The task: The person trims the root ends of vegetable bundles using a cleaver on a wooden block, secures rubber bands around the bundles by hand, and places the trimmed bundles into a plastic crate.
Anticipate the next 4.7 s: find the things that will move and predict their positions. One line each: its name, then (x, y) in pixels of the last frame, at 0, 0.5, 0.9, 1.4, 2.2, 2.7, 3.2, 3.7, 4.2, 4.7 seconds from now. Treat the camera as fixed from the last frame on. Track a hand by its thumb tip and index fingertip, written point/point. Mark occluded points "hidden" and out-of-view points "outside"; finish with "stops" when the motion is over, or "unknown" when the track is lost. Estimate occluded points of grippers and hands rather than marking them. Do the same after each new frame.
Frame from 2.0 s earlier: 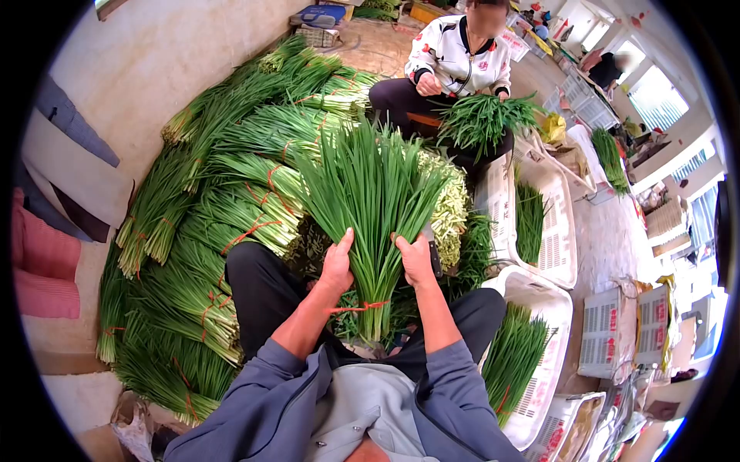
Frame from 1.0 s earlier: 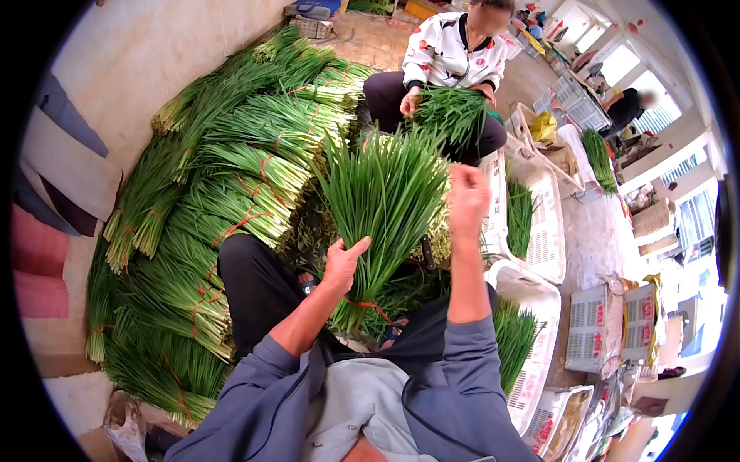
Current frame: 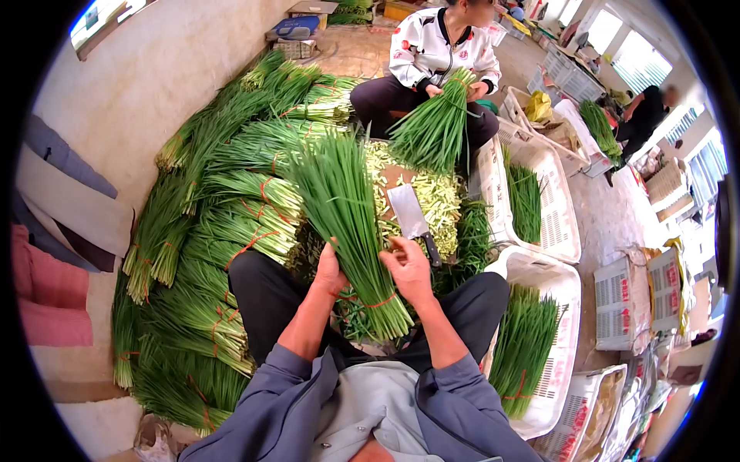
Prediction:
tied bundle of green chives: (350, 231) (358, 235) (376, 251) (359, 240) (364, 231) (356, 230) (365, 224) (361, 229) (350, 231) (345, 234)
left hand: (338, 233)/(355, 230) (348, 236)/(366, 235) (336, 244)/(375, 240) (353, 248)/(364, 239) (343, 244)/(361, 238) (341, 253)/(360, 242) (359, 238)/(351, 225) (346, 236)/(348, 228) (346, 234)/(344, 232) (339, 234)/(339, 229)
right hand: (382, 256)/(394, 238) (384, 230)/(387, 221) (363, 210)/(365, 208) (427, 171)/(424, 176) (382, 272)/(380, 268) (407, 273)/(423, 236) (361, 265)/(372, 242) (374, 259)/(382, 239) (354, 274)/(353, 265) (411, 237)/(407, 236)

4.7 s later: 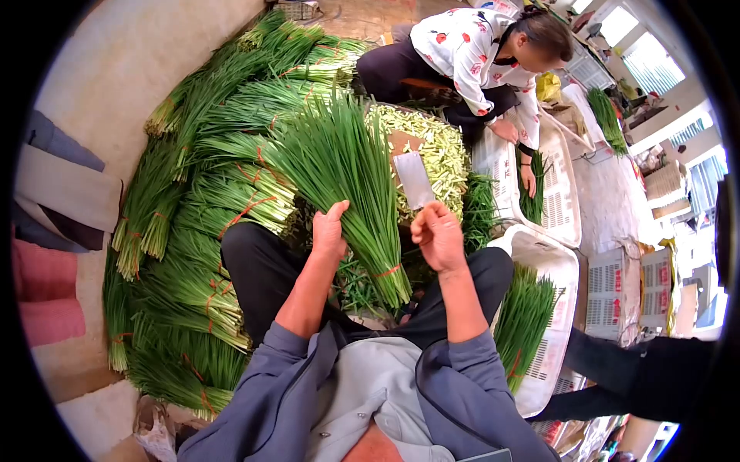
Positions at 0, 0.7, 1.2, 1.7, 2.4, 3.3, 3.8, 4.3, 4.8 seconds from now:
tied bundle of green chives: (350, 202) (347, 190) (397, 202) (564, 257) (527, 325) (526, 306) stops
tied bundle of green chives: hidden hidden hidden hidden hidden hidden hidden (196, 257) (217, 225)
black-handled cleaver: (416, 186) (416, 186) (416, 186) (416, 186) (416, 186) (416, 186) (418, 187) (420, 191) (448, 189)
left hand: (345, 202)/(344, 197) (340, 201)/(339, 194) (349, 172)/(366, 165) (574, 212)/(577, 208) (465, 209)/(462, 206) (202, 319)/(201, 335) (203, 295)/(177, 307) (226, 273)/(207, 247) (228, 227)/(222, 200)
right hand: (427, 211)/(423, 209) (366, 297)/(369, 293) (436, 288)/(422, 239) (578, 304)/(609, 293) (533, 305)/(544, 295) (536, 272)/(542, 267) (437, 211)/(448, 204) (432, 216)/(435, 208) (452, 215)/(455, 211)

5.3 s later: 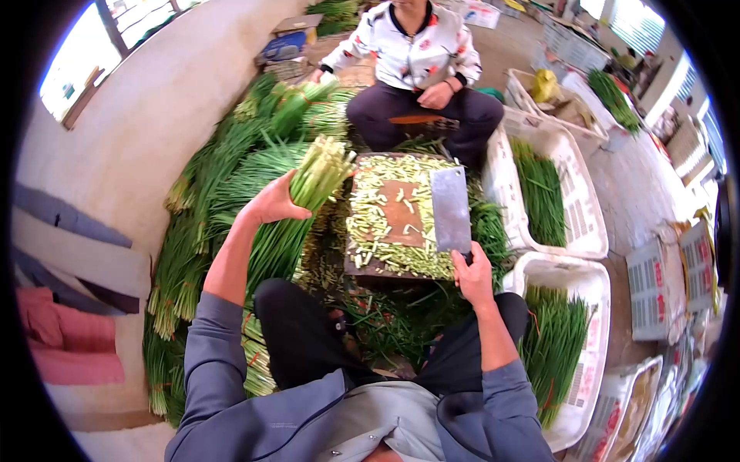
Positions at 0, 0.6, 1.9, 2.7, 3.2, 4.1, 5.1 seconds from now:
tied bundle of green chives: (289, 214) (347, 242) (328, 246) (342, 239) (366, 270) (310, 232) (299, 240)
black-handled cleaver: (452, 217) (430, 220) (396, 212) (417, 222) stops
left hand: (309, 215)/(305, 173) (397, 245)/(381, 212) (394, 238)/(384, 219) (346, 253)/(313, 210) (335, 266)/(359, 278) (282, 230)/(300, 215) (275, 241)/(290, 221)
right hand: (454, 252)/(457, 251) (439, 256)/(447, 251) (401, 233)/(407, 231) (402, 249)/(370, 290) (364, 309)/(360, 291) (362, 306)/(353, 324) (387, 276)/(383, 271)

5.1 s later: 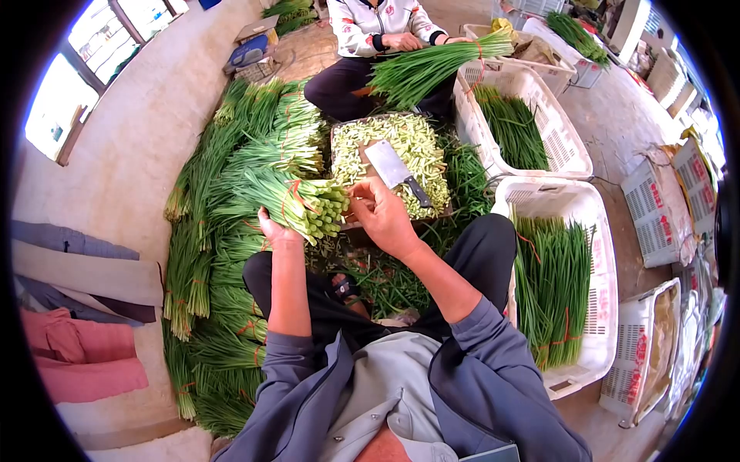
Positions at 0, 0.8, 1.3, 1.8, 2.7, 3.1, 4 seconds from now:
tied bundle of green chives: (283, 199) (250, 201) (245, 217) (246, 213) (256, 202) (294, 200) (310, 207)
left hand: (262, 203)/(272, 184) (227, 211)/(232, 189) (219, 216)/(226, 196) (227, 213)/(236, 192) (239, 209)/(258, 191) (261, 207)/(295, 188) (313, 212)/(315, 201)
right hand: (353, 196)/(350, 194) (650, 203)/(647, 190) (347, 251)/(344, 245) (310, 238)/(308, 230) (416, 286)/(412, 283) (314, 235)/(319, 217) (321, 213)/(329, 204)

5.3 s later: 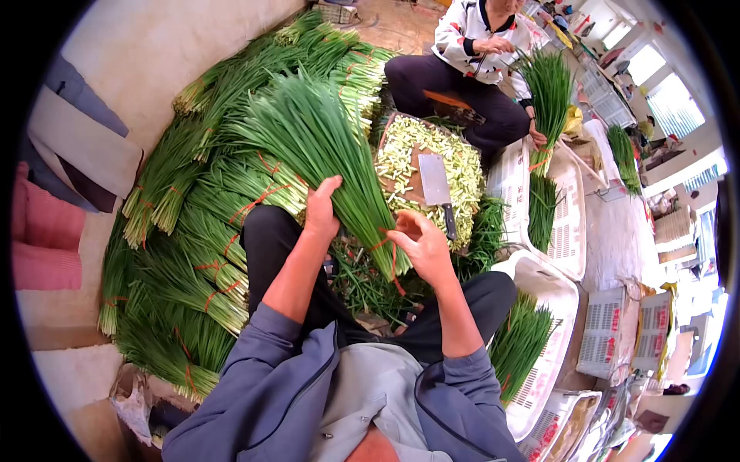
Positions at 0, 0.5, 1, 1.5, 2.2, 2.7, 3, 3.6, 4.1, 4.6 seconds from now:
tied bundle of green chives: (335, 173) (387, 197) (399, 195) (399, 198) (421, 209) (386, 202) (389, 197) (364, 181) (390, 199) (393, 197)
left hand: (338, 180)/(343, 171) (372, 203)/(379, 194) (390, 218)/(391, 207) (396, 212)/(395, 203) (407, 211)/(409, 204) (376, 190)/(380, 188) (374, 189)/(380, 188) (340, 174)/(354, 170) (354, 195)/(379, 194) (379, 205)/(384, 203)
right hand: (390, 234)/(401, 215) (408, 208)/(406, 200) (378, 186)/(385, 183) (384, 193)/(387, 193) (417, 196)/(417, 197) (460, 292)/(458, 287) (399, 235)/(410, 232) (454, 245)/(447, 249) (396, 219)/(407, 209) (404, 220)/(418, 206)

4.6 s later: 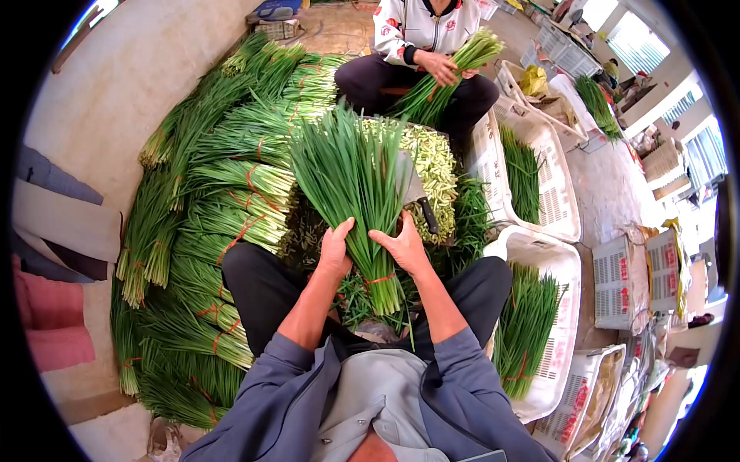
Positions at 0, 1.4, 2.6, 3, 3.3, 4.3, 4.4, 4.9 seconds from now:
tied bundle of green chives: (361, 208) (361, 213) (348, 214) (347, 212) (369, 212) (576, 341) (553, 342) (537, 344)
left hand: (350, 219)/(355, 214) (355, 223)/(358, 212) (339, 221)/(350, 214) (334, 223)/(343, 215) (335, 214)/(351, 200) (531, 344)/(573, 302) (509, 341)/(545, 308) (492, 317)/(527, 284)
right hand: (376, 229)/(388, 211) (369, 241)/(380, 218) (404, 234)/(405, 221) (430, 213)/(425, 213) (388, 278)/(399, 229) (566, 348)/(563, 320) (538, 345)/(527, 324) (508, 346)/(530, 307)

